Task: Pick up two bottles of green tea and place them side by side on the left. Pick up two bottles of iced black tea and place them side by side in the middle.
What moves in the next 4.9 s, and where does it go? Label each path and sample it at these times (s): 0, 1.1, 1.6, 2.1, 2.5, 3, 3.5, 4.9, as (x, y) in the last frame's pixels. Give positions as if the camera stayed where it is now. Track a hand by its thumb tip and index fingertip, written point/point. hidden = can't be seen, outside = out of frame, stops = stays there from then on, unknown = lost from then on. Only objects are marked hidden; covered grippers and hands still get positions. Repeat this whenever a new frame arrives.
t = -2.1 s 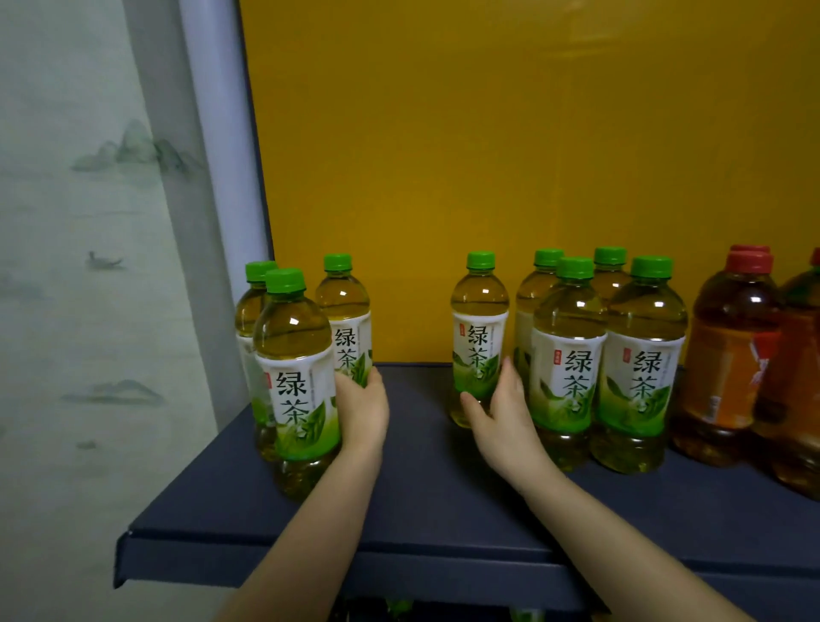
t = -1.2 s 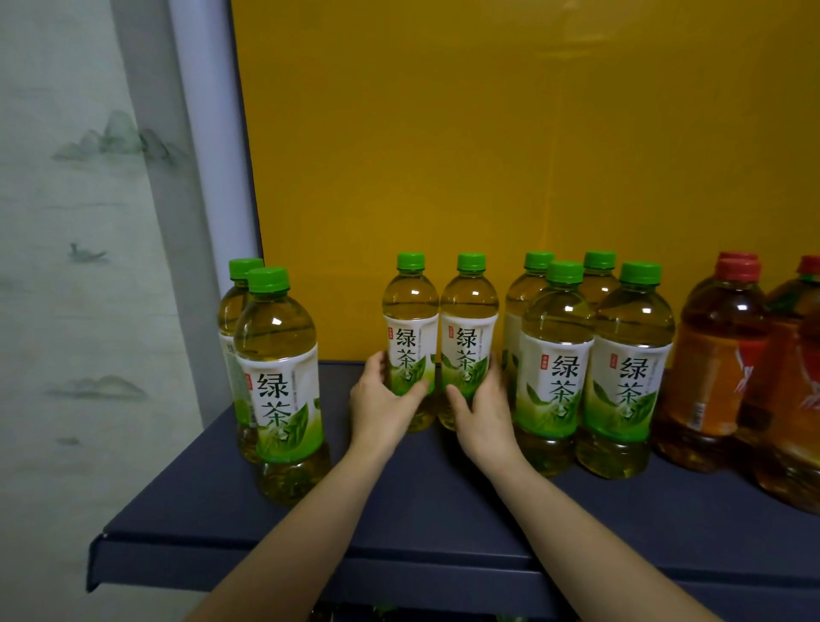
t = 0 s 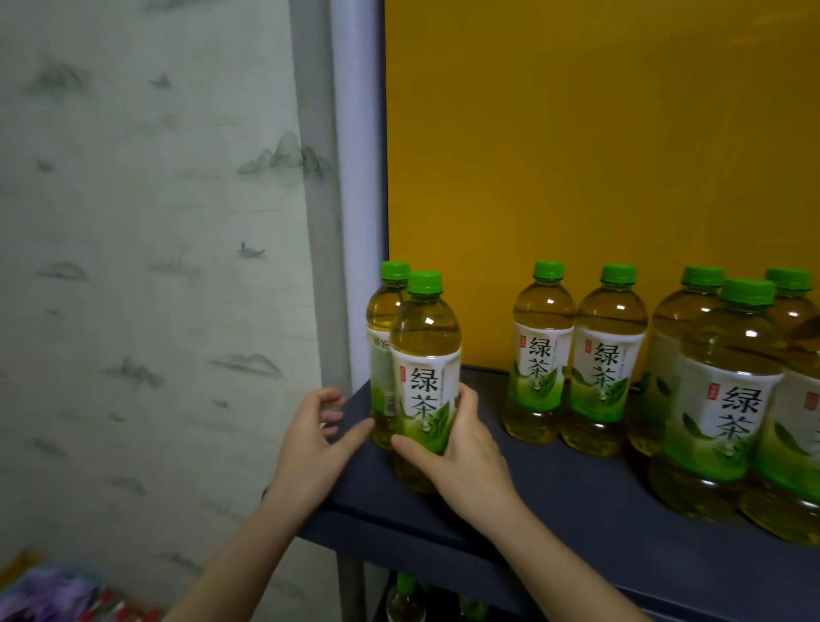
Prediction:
green tea bottle: (425, 378) (606, 401) (617, 394) (623, 392) stops
green tea bottle: (383, 354) (457, 370) (525, 379) (546, 380) stops
left hand: (370, 423)/(347, 391) (479, 439)/(466, 384) (534, 452)/(515, 392) (558, 449)/(530, 391) (554, 446)/(531, 387) (545, 431)/(529, 381) outside outside/(794, 391)
right hand: (389, 436)/(436, 376) (561, 465)/(597, 404) (582, 452)/(642, 392) (597, 453)/(649, 416) (600, 450)/(651, 414) (660, 486)/(668, 448) outside outside

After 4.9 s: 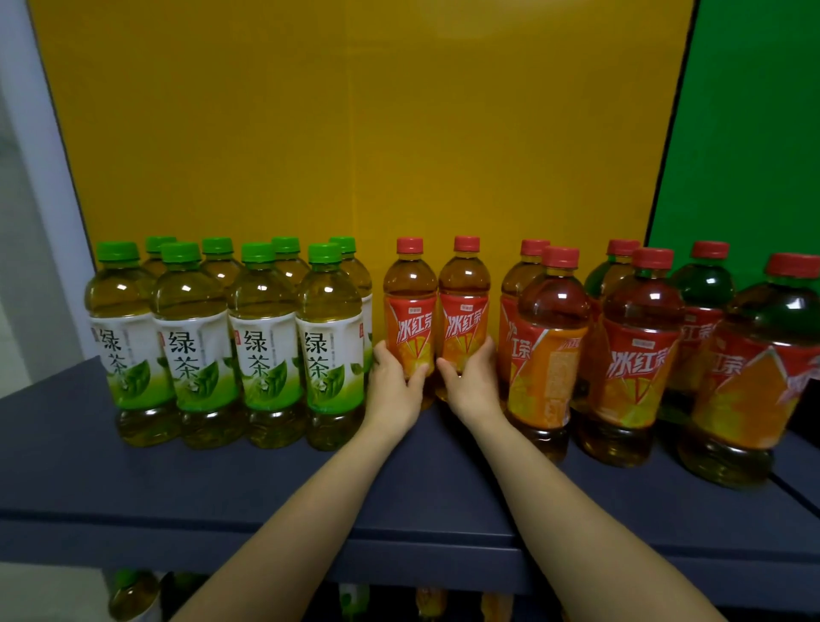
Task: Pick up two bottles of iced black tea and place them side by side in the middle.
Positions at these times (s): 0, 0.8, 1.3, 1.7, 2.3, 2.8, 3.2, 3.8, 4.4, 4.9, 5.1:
iced black tea bottle: (410, 322) (423, 322) (436, 271) stops
iced black tea bottle: (464, 319) (483, 321) (468, 278) stops
iced black tea bottle: (548, 355) (548, 355) (548, 355) (552, 356) (536, 369) (434, 353) (427, 347) stops
iced black tea bottle: (634, 358) (634, 358) (634, 358) (634, 358) (629, 361) (539, 362) (494, 349) stops
iced black tea bottle: (518, 305) (518, 305) (518, 305) (518, 305) (518, 305) (518, 305) (518, 305) (518, 305) (518, 305) (548, 326) (550, 325)
iced black tea bottle: (605, 292) (605, 292) (605, 292) (605, 292) (605, 292) (605, 292) (605, 292) (605, 292) (605, 292) (614, 327) (610, 328)
left hand: (424, 361)/(388, 336) (438, 361)/(407, 333) (452, 376)/(454, 342) (566, 427)/(545, 378) (573, 444)/(538, 383) (475, 413)/(418, 368) (464, 403)/(409, 362) (437, 389)/(399, 351) (599, 413)/(551, 345) (561, 379)/(510, 337) (561, 376)/(511, 335)
right hand: (436, 357)/(487, 328) (454, 361)/(509, 329) (469, 429)/(475, 368) (631, 414)/(666, 371) (601, 409)/(640, 369) (521, 421)/(547, 362) (480, 402)/(508, 355) (504, 387)/(518, 352) (614, 376)/(637, 342) (582, 366)/(620, 339) (582, 368)/(620, 340)

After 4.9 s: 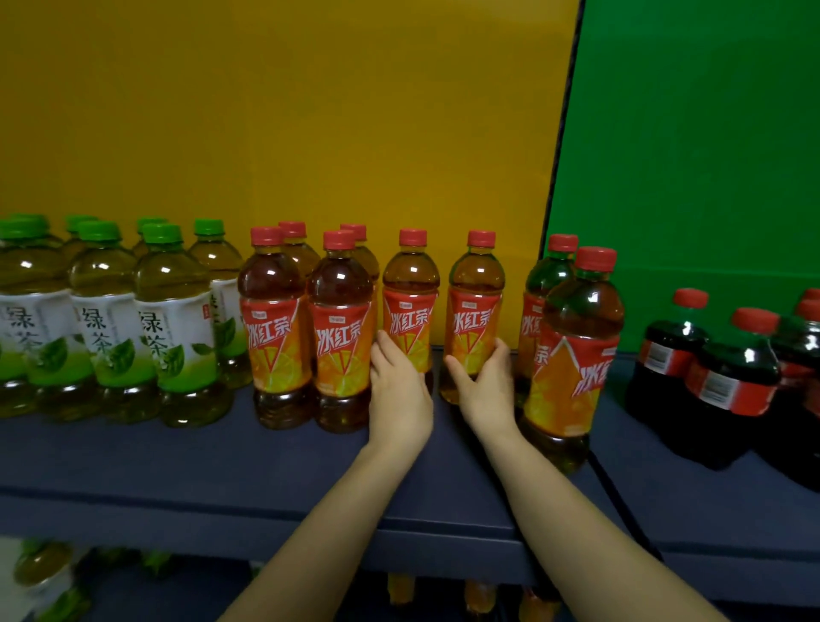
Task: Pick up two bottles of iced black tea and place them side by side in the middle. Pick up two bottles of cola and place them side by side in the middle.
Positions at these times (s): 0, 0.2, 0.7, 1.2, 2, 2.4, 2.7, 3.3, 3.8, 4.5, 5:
iced black tea bottle: (410, 314) (413, 314) (420, 261) stops
iced black tea bottle: (539, 314) (539, 314) (539, 314) (539, 314) (554, 341) (472, 354) (416, 346) (407, 339) stops
iced black tea bottle: (574, 359) (574, 359) (574, 359) (569, 363) (703, 378) (595, 367) (505, 358) (482, 345) (473, 342) stops
left hand: (420, 367)/(373, 324) (423, 363)/(376, 322) (438, 386)/(396, 331) (524, 386)/(507, 346) (579, 384)/(527, 341) (506, 405)/(446, 355) (457, 394)/(395, 348) (431, 404)/(381, 368) (432, 396)/(377, 354) (584, 435)/(584, 430) (673, 340)/(645, 325)
right hand: (448, 355)/(494, 330) (446, 356)/(492, 331) (442, 382)/(471, 334) (546, 430)/(579, 359) (644, 434)/(670, 381) (537, 418)/(575, 371) (459, 405)/(503, 361) (459, 406)/(490, 359) (450, 401)/(482, 355) (710, 404)/(707, 382) (706, 433)/(721, 369)

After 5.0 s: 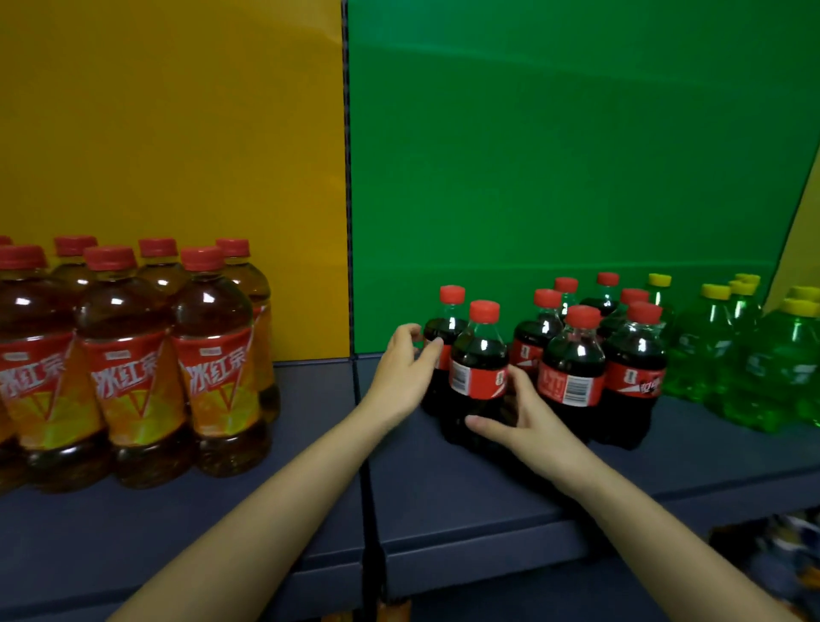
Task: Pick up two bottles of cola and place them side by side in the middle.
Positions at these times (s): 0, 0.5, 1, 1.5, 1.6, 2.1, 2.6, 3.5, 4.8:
small cola bottle: (445, 351) (449, 349) (421, 357) (419, 351) (418, 350) (417, 349) (426, 316) stops
small cola bottle: (478, 376) (490, 369) (479, 362) (466, 351) (465, 349) (462, 347) (456, 332) stops
small cola bottle: (571, 382) (571, 382) (571, 382) (571, 382) (571, 382) (571, 382) (571, 382) (574, 380) (436, 386)
small cola bottle: (633, 375) (633, 375) (633, 375) (633, 375) (633, 375) (633, 375) (633, 375) (634, 373) (520, 370)
left hand: (440, 335)/(427, 323) (459, 380)/(444, 340) (441, 393)/(417, 342) (425, 387)/(410, 344) (425, 385)/(410, 343) (425, 386)/(407, 340) (411, 343)/(403, 325) (627, 412)/(558, 366) (469, 431)/(429, 378)
right hand: (462, 421)/(480, 357) (473, 404)/(505, 366) (456, 391)/(488, 350) (449, 385)/(479, 342) (447, 383)/(478, 340) (446, 379)/(480, 340) (473, 401)/(488, 355) (615, 418)/(645, 359) (511, 408)/(521, 351)

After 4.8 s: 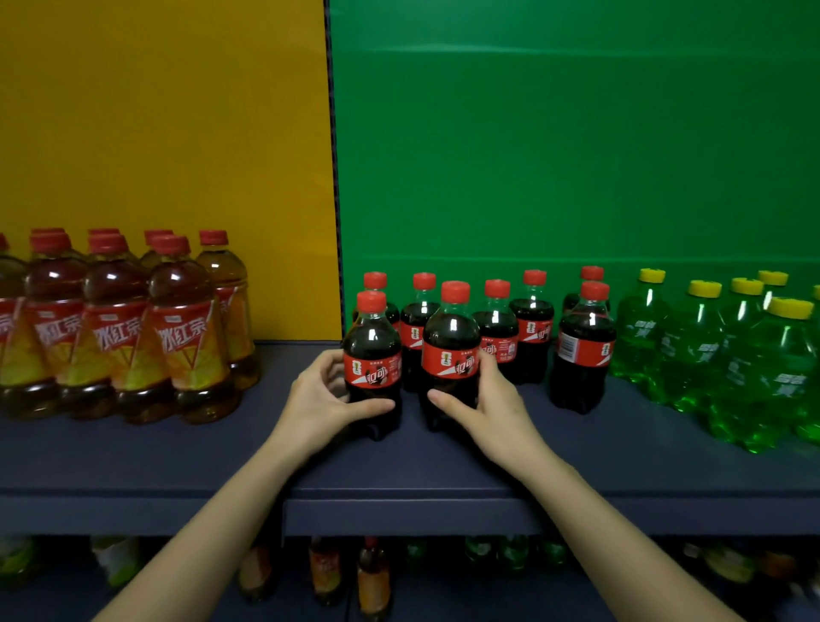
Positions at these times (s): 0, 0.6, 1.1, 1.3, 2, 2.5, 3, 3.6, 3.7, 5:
small cola bottle: (451, 357) (426, 357) stops
small cola bottle: (496, 341) (496, 341) (496, 341) (496, 341) (493, 343) (493, 337) (489, 333) (489, 334) (490, 334) (515, 313)
small cola bottle: (532, 327) (532, 327) (532, 327) (532, 327) (533, 327) (533, 330) (532, 335) (534, 334) (535, 334) (562, 320)
small cola bottle: (584, 348) (584, 348) (584, 348) (584, 348) (584, 348) (584, 348) (584, 348) (584, 348) (584, 348) (583, 367)
left hand: (389, 408)/(365, 357) (385, 400)/(367, 351) (383, 395)/(358, 344) (378, 384)/(331, 326) (509, 392)/(467, 350) (502, 368)/(464, 348) (496, 364)/(457, 343) (489, 367)/(449, 340) (485, 369)/(447, 341) (617, 393)/(574, 355)
right hand: (425, 389)/(457, 339) (402, 389)/(445, 342) (400, 388)/(444, 340) (455, 393)/(474, 362) (521, 358)/(548, 320) (505, 362)/(540, 328) (508, 368)/(538, 331) (507, 368)/(538, 331) (508, 368)/(537, 331) (616, 337)/(622, 304)

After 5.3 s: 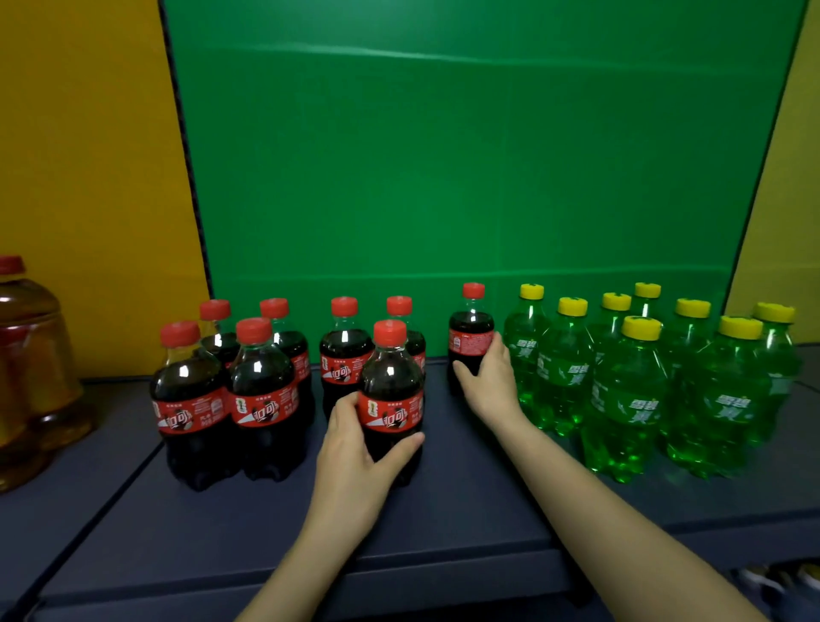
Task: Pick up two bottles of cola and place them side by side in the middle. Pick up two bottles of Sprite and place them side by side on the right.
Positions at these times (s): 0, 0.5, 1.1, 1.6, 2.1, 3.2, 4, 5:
small cola bottle: (391, 404) (360, 406) (355, 400) (351, 397) (350, 397) (345, 394) stops
small cola bottle: (471, 341) (463, 353) (454, 400) (419, 397) (414, 393) (408, 390) stops
green Sprite bottle with yellow cap: (525, 341) (525, 341) (525, 341) (525, 341) (525, 341) (525, 341) (525, 341) (504, 360)
left hand: (422, 433)/(381, 390) (389, 436)/(347, 389) (381, 433)/(332, 385) (372, 431)/(327, 385) (372, 431)/(327, 391) (358, 437)/(315, 396) (525, 361)/(498, 341) (526, 397)/(485, 356)
right hand: (455, 359)/(489, 329) (431, 379)/(477, 357) (429, 445)/(450, 394) (399, 445)/(420, 383) (392, 440)/(418, 384) (399, 421)/(428, 384) (553, 408)/(593, 360) (542, 376)/(591, 340)

